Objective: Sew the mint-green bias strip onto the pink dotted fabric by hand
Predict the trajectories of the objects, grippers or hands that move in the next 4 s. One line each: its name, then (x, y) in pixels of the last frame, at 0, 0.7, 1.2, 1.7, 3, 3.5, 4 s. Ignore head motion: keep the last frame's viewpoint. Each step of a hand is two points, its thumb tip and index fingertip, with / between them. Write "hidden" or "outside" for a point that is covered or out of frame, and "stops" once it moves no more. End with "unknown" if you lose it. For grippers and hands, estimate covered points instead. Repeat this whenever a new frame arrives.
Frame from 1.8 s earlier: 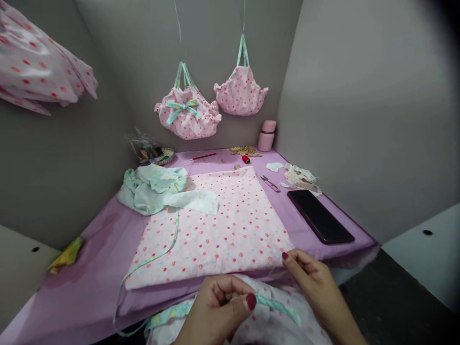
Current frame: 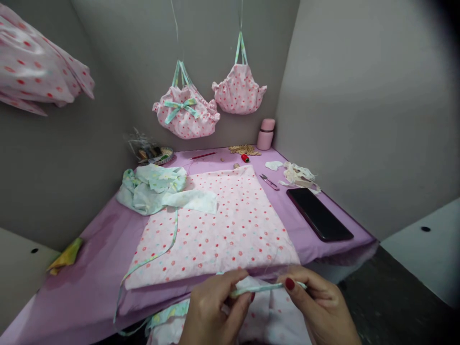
mint-green bias strip: (257, 288) (261, 285) (247, 276) (256, 301) (270, 296) (267, 300) (271, 300)
left hand: (245, 294)/(248, 279) (235, 289)/(248, 277) (184, 281)/(192, 267) unknown
right hand: (282, 280)/(278, 291) (290, 292)/(285, 294) (295, 273)/(291, 274) (296, 283)/(295, 283) (301, 281)/(301, 282) (304, 284)/(303, 285) (302, 284)/(300, 288)

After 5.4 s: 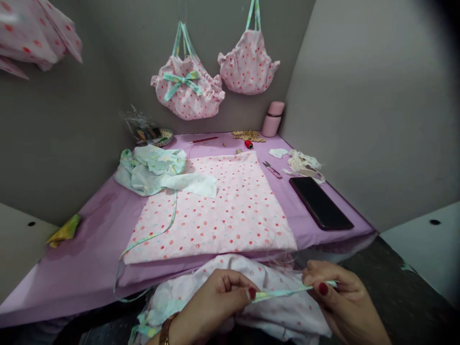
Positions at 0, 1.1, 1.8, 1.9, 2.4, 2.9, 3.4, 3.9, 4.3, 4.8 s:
mint-green bias strip: (270, 294) (268, 286) (268, 288) (268, 287) (268, 282) (266, 278) (265, 283) (265, 283) (261, 275) (261, 281)
left hand: (257, 293)/(261, 300) (253, 289)/(259, 292) (251, 285)/(256, 300) (252, 287)/(255, 296) (240, 288)/(256, 290) (245, 280)/(250, 291) (247, 282)/(252, 271) (247, 284)/(254, 293) (242, 275)/(245, 284) (251, 283)/(249, 282)
right hand: (316, 284)/(311, 287) (312, 273)/(312, 276) (313, 274)/(312, 275) (311, 274)/(311, 275) (308, 272)/(308, 277) (308, 272)/(306, 277) (305, 276)/(305, 282) (303, 275)/(303, 280) (300, 278)/(300, 285) (293, 277)/(294, 286)

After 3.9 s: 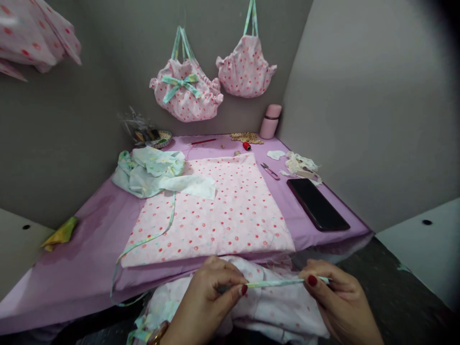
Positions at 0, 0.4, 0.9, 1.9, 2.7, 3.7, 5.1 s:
mint-green bias strip: (263, 285) (260, 276) (259, 283) (265, 283) (257, 286) (255, 291) (246, 276)
sewing needle with thread: hidden hidden hidden hidden hidden (272, 266) (248, 282)
left hand: (245, 286)/(252, 295) (240, 277)/(244, 286) (249, 285)/(248, 284) (261, 286)/(251, 281) (253, 291)/(254, 287) (246, 291)/(251, 299) (243, 279)/(250, 280)
right hand: (301, 276)/(301, 281) (298, 279)/(297, 286) (291, 278)/(291, 287) (287, 279)/(287, 289) (283, 277)/(283, 291) (273, 268)/(280, 283) (259, 293)/(240, 283)

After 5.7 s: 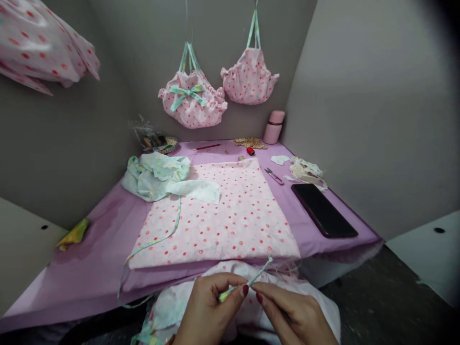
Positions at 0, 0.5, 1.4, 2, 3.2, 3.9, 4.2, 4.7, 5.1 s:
mint-green bias strip: (250, 282) (251, 282) (251, 287) (255, 290) (234, 259) (242, 225) (211, 186) (205, 181) (199, 182)
sewing needle with thread: (252, 287) (253, 287) (252, 288) (255, 293) hidden (245, 216) (269, 163) (220, 157) (214, 168)
left hand: (247, 286)/(256, 288) (248, 283)/(256, 286) (243, 290)/(258, 290) (250, 295)/(261, 299) (227, 268)/(235, 266) (240, 222)/(241, 227) (211, 184)/(211, 189) (204, 179)/(204, 185) (198, 180)/(198, 187)
right hand: (262, 298)/(243, 288) (262, 299)/(243, 287) (261, 299)/(245, 286) (261, 294)/(247, 279) (287, 281)/(278, 273) (247, 208)/(252, 219) (272, 149)/(268, 152) (221, 156)/(222, 157) (214, 168)/(219, 172)

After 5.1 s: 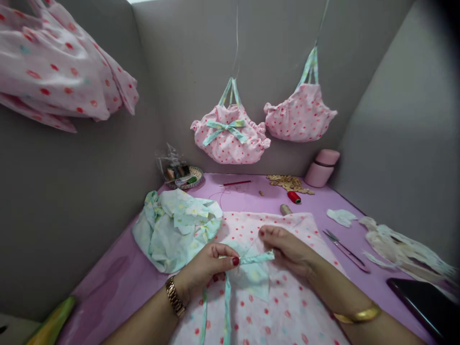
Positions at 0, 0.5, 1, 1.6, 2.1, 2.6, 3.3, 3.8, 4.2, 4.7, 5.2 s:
mint-green bias strip: (241, 261) (244, 267) (248, 274) (248, 271) (246, 264) (243, 259) stops
sewing needle with thread: (259, 233) (257, 244) (273, 227) (267, 242) (253, 259) (249, 257) (244, 260) (244, 260) (244, 261) stops
left hand: (242, 261)/(238, 266) (245, 267)/(242, 272) (246, 273)/(245, 278) (247, 270)/(246, 276) (243, 262)/(245, 268) (241, 258)/(244, 263) (240, 256)/(246, 262) (241, 257)/(245, 262) stops
right hand: (261, 234)/(267, 240) (263, 239)/(267, 238) (274, 218)/(282, 229) (269, 229)/(268, 220) (256, 257)/(257, 269) (254, 257)/(254, 269) (252, 263)/(245, 277) (253, 263)/(247, 278) (254, 262)/(245, 277) (255, 263)/(245, 277) (251, 264)/(240, 263)

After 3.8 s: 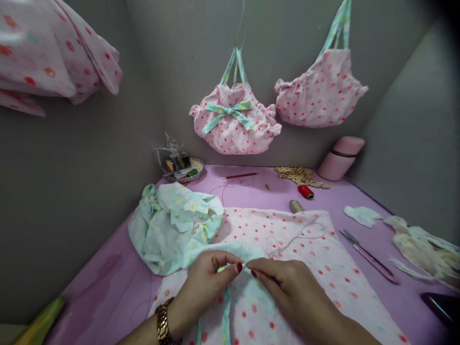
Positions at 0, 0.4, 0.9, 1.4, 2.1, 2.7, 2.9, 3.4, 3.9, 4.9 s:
mint-green bias strip: (244, 265) (244, 265) (245, 267) (246, 267) (231, 296) (250, 271) (242, 261) (241, 260) (243, 258) (235, 252)
sewing needle with thread: (247, 266) (247, 267) (248, 268) (249, 270) (246, 272) (263, 266) (271, 250) (271, 247) (275, 251) (271, 248)
left hand: (243, 263)/(248, 268) (243, 263)/(249, 269) (244, 264)/(250, 269) (241, 266)/(250, 266) (244, 272)/(255, 272) (243, 270)/(250, 274) (236, 263)/(243, 267) (237, 256)/(239, 262) (238, 255)/(238, 262) (229, 250)/(233, 258)
right hand: (258, 270)/(250, 287) (259, 270)/(248, 287) (259, 271)/(248, 286) (256, 272)/(242, 268) (247, 270)/(237, 256) (260, 268)/(269, 283) (269, 247)/(284, 265) (270, 246)/(278, 262) (268, 257)/(277, 266) (270, 250)/(277, 262)

